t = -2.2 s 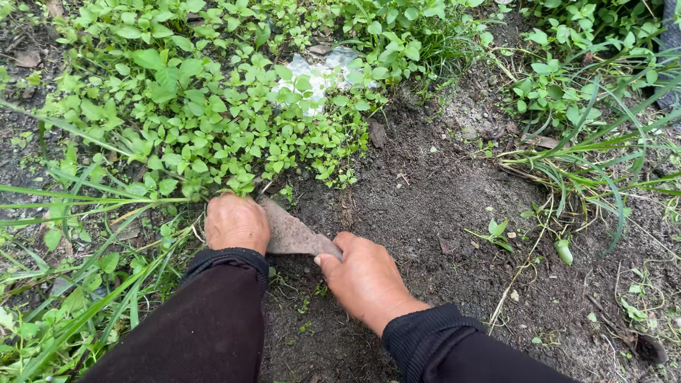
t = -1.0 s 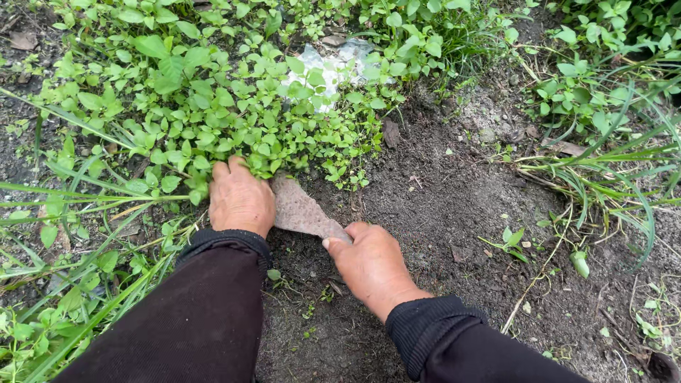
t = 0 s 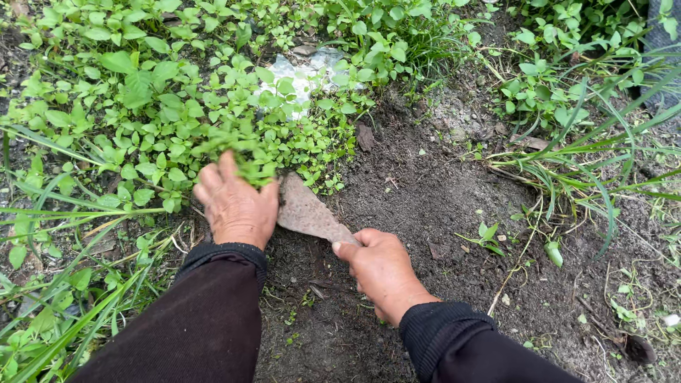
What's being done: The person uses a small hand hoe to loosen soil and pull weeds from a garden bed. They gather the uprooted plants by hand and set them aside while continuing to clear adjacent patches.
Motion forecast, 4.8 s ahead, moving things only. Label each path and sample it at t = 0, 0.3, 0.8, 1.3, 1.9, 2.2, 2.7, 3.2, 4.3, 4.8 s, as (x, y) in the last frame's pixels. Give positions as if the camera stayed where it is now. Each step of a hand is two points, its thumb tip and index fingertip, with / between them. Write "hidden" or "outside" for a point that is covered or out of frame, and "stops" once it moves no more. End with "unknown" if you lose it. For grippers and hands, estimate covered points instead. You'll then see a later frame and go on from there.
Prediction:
small rusty hand hoe: (311, 215) (309, 213) (310, 222) (357, 224) (353, 213) (344, 204) (338, 205) (330, 206) (430, 234) (419, 231)
bunch of small leafy weeds: (247, 160) (270, 167) (243, 167) (281, 165) (319, 163) (298, 155) (273, 149) (283, 154) (333, 202) (330, 193)
left hand: (272, 181)/(230, 159) (278, 183)/(253, 158) (248, 176)/(239, 188) (285, 188)/(268, 163) (320, 183)/(305, 167) (298, 168)/(287, 170) (284, 166)/(254, 155) (280, 175)/(268, 164) (324, 225)/(321, 225) (330, 202)/(313, 203)
right hand: (337, 246)/(343, 256) (331, 245)/(337, 252) (336, 251)/(343, 257) (400, 251)/(410, 259) (380, 246)/(386, 258) (376, 239)/(390, 235) (366, 234)/(371, 244) (355, 244)/(364, 239) (469, 266)/(476, 276) (461, 263)/(469, 274)

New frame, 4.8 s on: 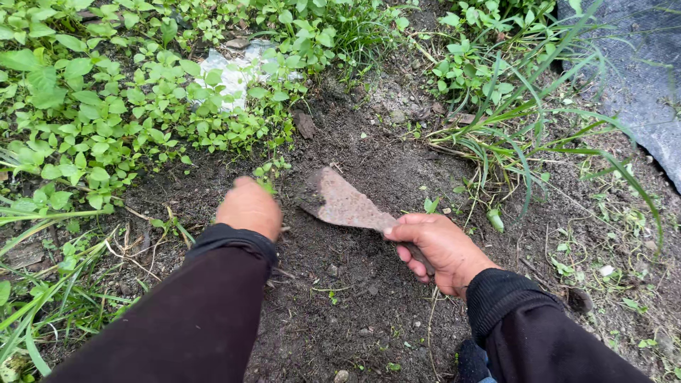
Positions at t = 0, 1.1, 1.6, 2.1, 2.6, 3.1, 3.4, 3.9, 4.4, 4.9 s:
small rusty hand hoe: (349, 206) (292, 191) (273, 191) (306, 191) (321, 182) (300, 177) (304, 177) (320, 171) (312, 166) (288, 171)
bunch of small leafy weeds: (265, 181) (210, 138) (242, 141) (262, 153) (252, 141) (266, 129) (260, 131) (276, 136) (287, 131) (236, 131)
left hand: (265, 190)/(249, 193) (214, 154)/(193, 145) (247, 157)/(226, 150) (269, 165)/(259, 174) (269, 154)/(242, 152) (263, 152)/(250, 139) (265, 148)/(256, 148) (287, 149)/(256, 124) (281, 145)/(272, 130) (245, 142)/(229, 147)
right hand: (390, 232)/(398, 241) (324, 222)/(331, 231) (298, 220)/(302, 232) (335, 221)/(338, 227) (355, 213)/(359, 221) (325, 208)/(333, 220) (328, 211)/(330, 208) (341, 203)/(348, 215) (325, 195)/(334, 208) (315, 203)/(322, 215)

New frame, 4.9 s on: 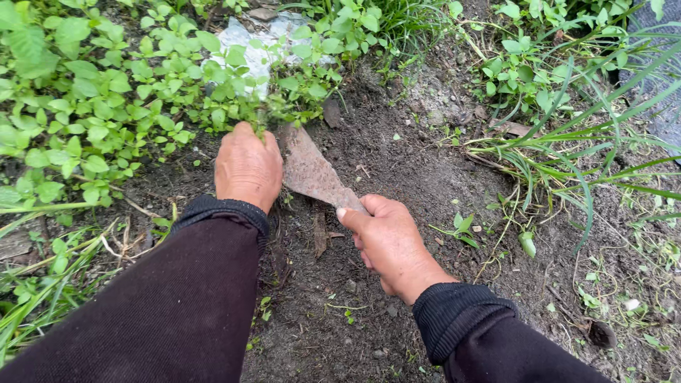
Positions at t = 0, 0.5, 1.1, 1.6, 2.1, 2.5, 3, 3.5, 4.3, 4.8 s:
small rusty hand hoe: (315, 174) (290, 166) (294, 175) (299, 179) (278, 180) (255, 174) (246, 177) (295, 199) (319, 257) (315, 312)
bunch of small leafy weeds: (259, 119) (265, 110) (254, 118) (239, 135) (174, 134) (209, 132) (197, 126) (248, 175) (262, 237) (192, 242)
left hand: (267, 133)/(249, 136) (258, 132)/(238, 103) (265, 147)/(251, 142) (235, 155)/(221, 124) (182, 160)/(164, 151) (218, 154)/(191, 126) (198, 152)/(190, 146) (245, 190)/(227, 191) (247, 262)/(237, 241) (213, 261)/(154, 249)
right hand: (341, 214)/(347, 227) (310, 200)/(324, 216) (320, 210)/(323, 222) (333, 224)/(329, 221) (323, 213)/(320, 222) (292, 209)/(288, 217) (275, 218)/(279, 200) (336, 223)/(339, 244) (353, 287)/(357, 291) (349, 350)/(358, 352)

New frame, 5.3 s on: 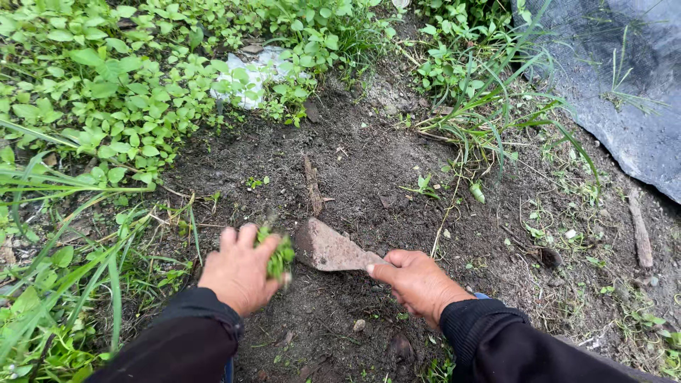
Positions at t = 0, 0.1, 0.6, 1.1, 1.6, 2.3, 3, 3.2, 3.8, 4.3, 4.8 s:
small rusty hand hoe: (333, 251) (332, 250) (351, 245) (351, 258) (323, 245) (303, 197) (284, 178) (288, 189) (242, 193) (193, 171) (169, 162)
bunch of small leafy weeds: (278, 253) (282, 271) (221, 204) (287, 294) (228, 196) (230, 159) (255, 175) (260, 195) (162, 191) (128, 185) (128, 187)
clump of long grass: (77, 186) (77, 186) (77, 186) (77, 186) (77, 186) (77, 186) (77, 186) (77, 186) (77, 186) (14, 177) (15, 178)
left hand: (275, 277)/(272, 243) (264, 296)/(277, 261) (224, 228)/(213, 215) (274, 306)/(289, 285) (230, 210)/(216, 196) (231, 170)/(221, 158) (251, 184)/(239, 174) (257, 205)/(242, 196) (166, 204)/(130, 184) (138, 189)/(131, 196) (141, 188)/(136, 196)
right hand: (371, 271)/(383, 284) (369, 270)/(380, 282) (385, 265)/(394, 276) (388, 269)/(396, 280) (363, 261)/(370, 274) (344, 213)/(350, 224) (314, 196)/(320, 208) (320, 203)/(328, 215) (280, 212)/(289, 221) (227, 192)/(232, 170) (203, 179)/(193, 147)

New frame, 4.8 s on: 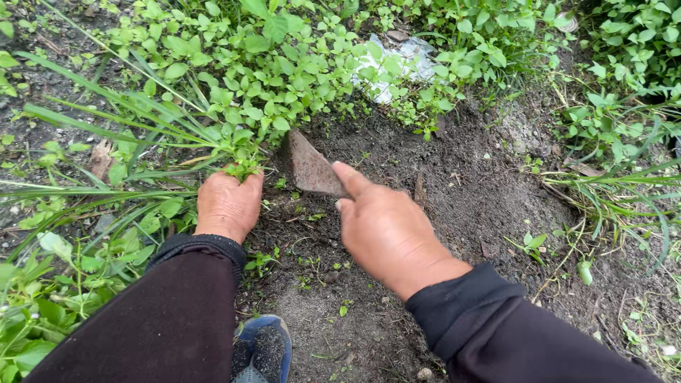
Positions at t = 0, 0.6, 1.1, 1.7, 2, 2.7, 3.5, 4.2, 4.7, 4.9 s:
small rusty hand hoe: (313, 171) (296, 174) (308, 177) (315, 182) (321, 185) (319, 184) (315, 178) (296, 170) (317, 181) (319, 181)
bunch of small leafy weeds: (244, 163) (245, 161) (227, 154) (211, 151) (291, 175) (281, 164) (272, 156) (273, 158) (270, 157) (265, 154)
clump of long grass: (160, 130) (162, 133) (158, 126) (143, 113) (168, 125) (135, 209) (102, 222) (87, 258) (96, 268) (94, 262)
left hand: (257, 169)/(246, 172) (254, 172)/(247, 171) (239, 159)/(237, 177) (224, 159)/(217, 172) (278, 187)/(274, 165) (260, 168)/(250, 163) (265, 182)/(250, 178) (271, 183)/(263, 181) (278, 176)/(263, 185) (281, 172)/(260, 183)
right hand: (344, 203)/(338, 160) (315, 216)/(323, 175) (326, 213)/(334, 186) (347, 228)/(347, 192) (343, 221)/(344, 182) (342, 213)/(341, 179) (341, 218)/(339, 177) (324, 226)/(322, 185) (341, 211)/(342, 187) (342, 209)/(345, 190)

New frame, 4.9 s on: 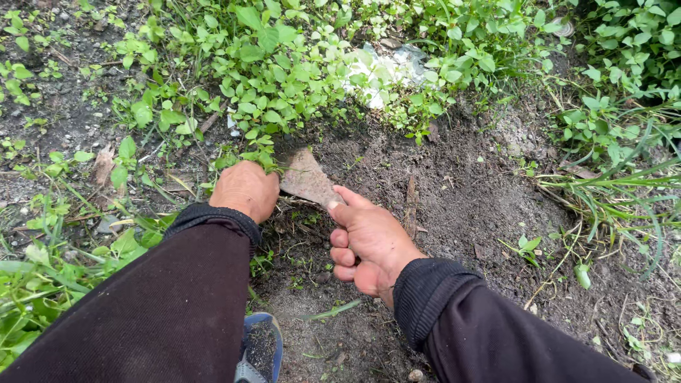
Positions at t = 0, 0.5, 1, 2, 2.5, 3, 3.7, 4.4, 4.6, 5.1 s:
small rusty hand hoe: (308, 181) (287, 191) (326, 206) (334, 203) (297, 176) (274, 173) (292, 178) (340, 213) (367, 227) (361, 241)
bunch of small leafy weeds: (259, 157) (262, 194) (225, 153) (235, 148) (221, 151) (233, 155) (229, 163) (218, 164) (270, 190) (282, 216)
clump of long grass: (90, 261) (143, 251) (226, 260) (235, 263) (235, 273) (253, 289) (263, 302) (219, 327) (198, 321) (136, 303)
left hand: (274, 175)/(255, 185) (275, 209)/(260, 218) (236, 174)/(219, 180) (248, 170)/(233, 176) (248, 162)/(236, 176) (252, 173)/(249, 177) (251, 172)/(247, 193) (236, 186)/(214, 187) (276, 217)/(259, 202) (270, 248)/(255, 238)
right hand: (329, 206)/(335, 189) (314, 219)/(306, 209) (359, 234)/(352, 204) (371, 238)/(366, 216) (324, 217)/(321, 176) (299, 214)/(299, 179) (320, 203)/(318, 185) (370, 236)/(364, 209) (399, 259)/(395, 227) (380, 281)/(379, 242)

